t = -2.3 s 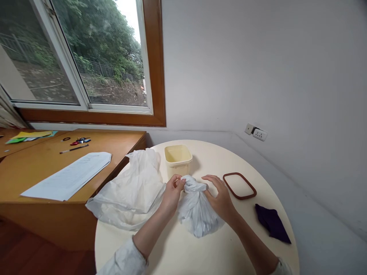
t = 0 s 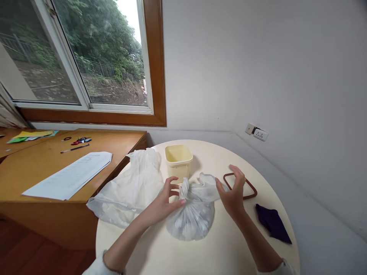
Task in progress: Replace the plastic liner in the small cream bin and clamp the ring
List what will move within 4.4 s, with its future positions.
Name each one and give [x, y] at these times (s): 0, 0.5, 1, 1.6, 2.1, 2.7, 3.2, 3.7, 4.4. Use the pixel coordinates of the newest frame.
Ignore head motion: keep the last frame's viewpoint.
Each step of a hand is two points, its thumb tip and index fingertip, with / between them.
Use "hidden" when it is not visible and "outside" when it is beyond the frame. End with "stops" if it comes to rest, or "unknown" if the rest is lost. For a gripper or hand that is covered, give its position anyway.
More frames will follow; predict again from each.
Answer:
white plastic bag with crumpled paper: [192, 211] [193, 210] [192, 199] [192, 213] [192, 211] [193, 215] [187, 212] [190, 215] [195, 207]
left hand: [183, 199]/[180, 180] [183, 197]/[187, 185] [162, 178]/[161, 176] [180, 190]/[176, 201] [185, 198]/[173, 208] [183, 200]/[181, 198] [169, 176]/[168, 184] [183, 195]/[187, 175] [181, 179]/[174, 185]
right hand: [219, 179]/[226, 169] [194, 199]/[196, 203] [225, 185]/[224, 191] [197, 197]/[192, 184] [197, 181]/[197, 183] [194, 197]/[198, 202] [199, 189]/[204, 198] [199, 193]/[203, 200] [213, 176]/[218, 186]

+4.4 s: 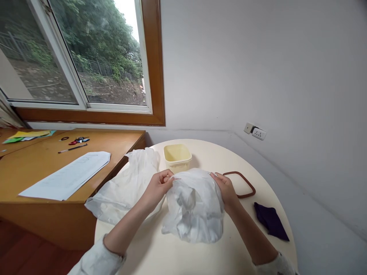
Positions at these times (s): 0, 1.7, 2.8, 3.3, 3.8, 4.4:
white plastic bag with crumpled paper: [194, 206] [196, 202] [195, 198] [192, 206] [193, 206] [201, 200]
left hand: [180, 178]/[173, 185] [180, 182]/[184, 168] [155, 188]/[164, 181] [170, 203]/[176, 189] [158, 202]/[172, 188] [163, 204]/[172, 195]
right hand: [211, 175]/[217, 185] [204, 173]/[200, 169] [225, 164]/[214, 164] [213, 206]/[206, 190] [221, 191]/[223, 199] [228, 183]/[230, 190]

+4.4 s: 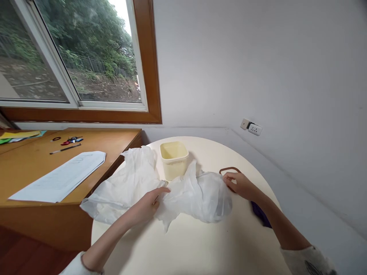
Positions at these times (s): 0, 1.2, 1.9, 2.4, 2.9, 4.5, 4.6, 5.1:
white plastic bag with crumpled paper: [198, 196] [192, 192] [197, 205] [197, 203] [198, 210] [177, 143] stops
left hand: [160, 202]/[169, 193] [168, 198]/[177, 186] [171, 202]/[174, 187] [183, 215]/[180, 181] [178, 208]/[183, 185] unknown
right hand: [225, 179]/[227, 186] [211, 189]/[208, 190] [209, 200]/[205, 190] [201, 203]/[195, 176] [202, 198]/[198, 183] [174, 128]/[173, 126] [177, 128]/[176, 126] [183, 148]/[181, 141]

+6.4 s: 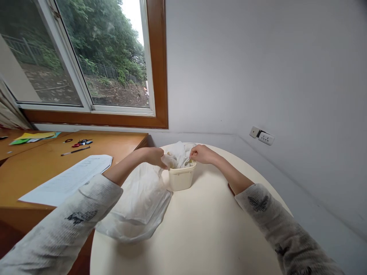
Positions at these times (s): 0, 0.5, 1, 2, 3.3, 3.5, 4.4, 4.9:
white plastic bag with crumpled paper: [181, 156] [183, 155] [183, 153] [201, 173] [200, 180] [197, 189] [191, 190] [186, 188]
small cream bin: [181, 176] [181, 176] [181, 176] [206, 206] [202, 209] stops
left hand: [168, 168]/[163, 160] [172, 153]/[173, 151] [182, 169]/[171, 174] [203, 210]/[199, 201] [159, 192]/[154, 200] [148, 228]/[151, 231] [180, 162]/[177, 168] [159, 156]/[168, 155]
right hand: [192, 158]/[192, 160] [193, 157]/[193, 160] [192, 162]/[192, 164] [212, 163]/[213, 163] [251, 175]/[246, 182] [262, 199]/[260, 209] [215, 173]/[212, 171] [210, 169]/[209, 173]

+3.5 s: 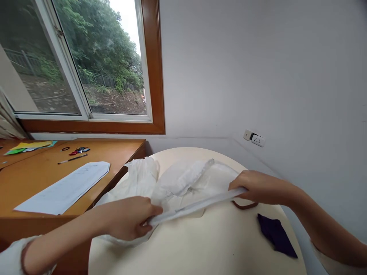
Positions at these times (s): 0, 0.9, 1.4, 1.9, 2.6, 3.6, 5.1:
white plastic bag with crumpled paper: [190, 187] [185, 189] [181, 188] [185, 183] [182, 197] [189, 188] [197, 187]
left hand: [146, 225]/[149, 228] [175, 164]/[172, 169] [155, 159]/[164, 158] [166, 176]/[167, 170] [144, 199]/[137, 204] [172, 160]/[170, 163] [185, 192]/[190, 192]
right hand: [247, 194]/[246, 203] [208, 174]/[206, 172] [204, 170]/[203, 175] [211, 153]/[210, 159] [209, 155]/[209, 164] [210, 161]/[215, 168] [210, 155]/[209, 157]

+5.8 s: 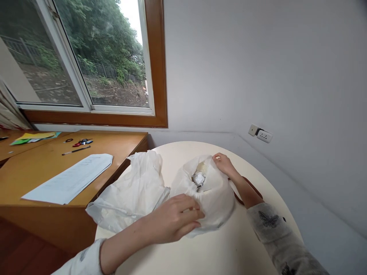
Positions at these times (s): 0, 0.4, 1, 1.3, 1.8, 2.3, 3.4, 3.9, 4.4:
white plastic bag with crumpled paper: [204, 191] [198, 198] [196, 192] [197, 187] [201, 192] [201, 192] [200, 199] [202, 204] [201, 204]
small cream bin: [201, 189] [201, 189] [201, 189] [201, 189] [201, 189] [201, 189] [204, 195] [205, 198] [204, 199]
left hand: [196, 219]/[204, 219] [184, 170]/[178, 180] [184, 157]/[173, 166] [173, 147]/[165, 157] [177, 162]/[174, 165] [192, 192]/[197, 193] unknown
right hand: [214, 156]/[214, 157] [221, 167]/[226, 177] [219, 178]/[234, 189] [227, 176]/[241, 185] [236, 181]/[239, 184] [219, 198]/[214, 199] [229, 170]/[216, 164] [221, 187]/[204, 183] [217, 192]/[211, 189]

